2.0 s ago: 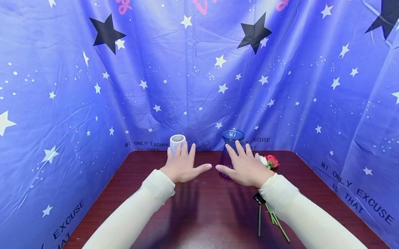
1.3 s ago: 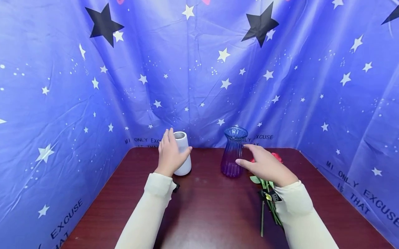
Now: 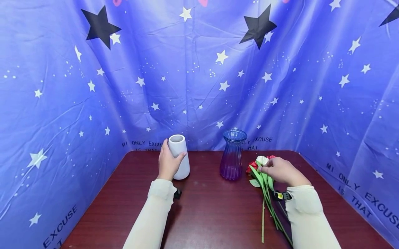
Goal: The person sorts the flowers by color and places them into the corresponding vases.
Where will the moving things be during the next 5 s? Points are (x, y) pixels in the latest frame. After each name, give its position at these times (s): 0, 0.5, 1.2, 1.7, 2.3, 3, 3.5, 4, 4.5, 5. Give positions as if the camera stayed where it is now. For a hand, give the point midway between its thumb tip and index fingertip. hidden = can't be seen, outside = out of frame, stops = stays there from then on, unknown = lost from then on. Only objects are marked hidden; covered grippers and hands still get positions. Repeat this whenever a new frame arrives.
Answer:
white tulip: (269, 185) (269, 185) (269, 185) (270, 185) (269, 185) (267, 182) (268, 177) (267, 169) (265, 161) (254, 151)
right hand: (268, 173) (273, 180) (273, 186) (275, 187) (277, 186) (277, 181) (275, 176) (272, 170) (270, 161) (260, 154)

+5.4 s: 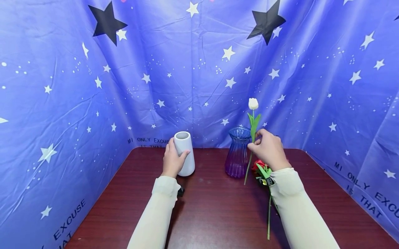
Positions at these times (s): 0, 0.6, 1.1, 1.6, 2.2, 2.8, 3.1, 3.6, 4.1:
white tulip: (252, 142) (240, 133) (234, 125) (227, 117) (221, 111) (219, 102) (215, 103) (207, 110) (203, 116)
left hand: (186, 143) (186, 143) (187, 143) (186, 143) (190, 148) stops
right hand: (258, 143) (245, 132) (238, 126) (231, 119) (226, 112) (222, 104) (218, 105) (210, 111) (206, 117)

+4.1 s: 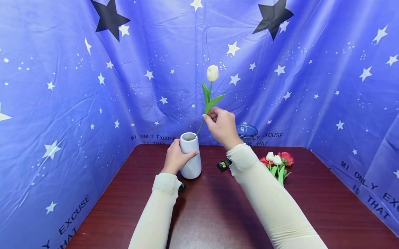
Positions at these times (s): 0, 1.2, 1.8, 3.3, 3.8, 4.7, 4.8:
white tulip: (206, 113) (195, 130) (190, 133) (185, 137) stops
right hand: (209, 115) (198, 133) (196, 138) (196, 138) (196, 139) (199, 139) (200, 140)

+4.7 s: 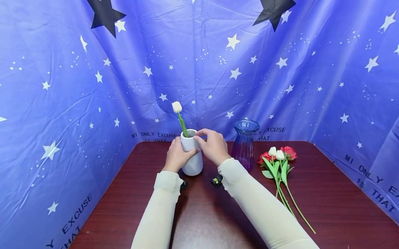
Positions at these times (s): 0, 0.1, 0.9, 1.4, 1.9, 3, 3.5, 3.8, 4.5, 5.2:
white tulip: (276, 178) (276, 178) (276, 178) (276, 178) (276, 178) (276, 178) (276, 178) (276, 178) (276, 178) (277, 165)
right hand: (200, 136) (201, 136) (211, 143) (220, 145) (233, 149) (257, 158) (268, 164) (272, 166) (275, 170) (281, 171)

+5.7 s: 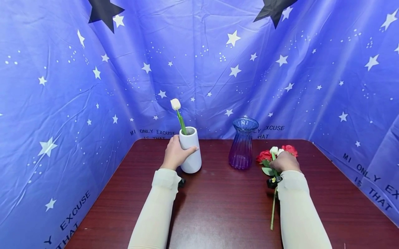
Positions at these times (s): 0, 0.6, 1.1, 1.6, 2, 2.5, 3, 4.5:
white tulip: (276, 164) (277, 164) (277, 162) (277, 160) (278, 158) (276, 153) (276, 148) (274, 139)
right hand: (281, 166) (282, 162) (282, 158) (281, 154) (281, 150) (281, 144) (281, 139) (280, 127)

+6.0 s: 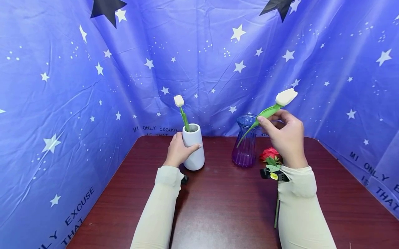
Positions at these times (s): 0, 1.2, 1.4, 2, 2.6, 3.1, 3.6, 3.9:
white tulip: (259, 120) (240, 107) (236, 106) (228, 105) (217, 103) (208, 104) (201, 110) (199, 115)
right hand: (268, 117) (249, 104) (247, 103) (238, 99) (225, 97) (214, 97) (206, 105) (204, 110)

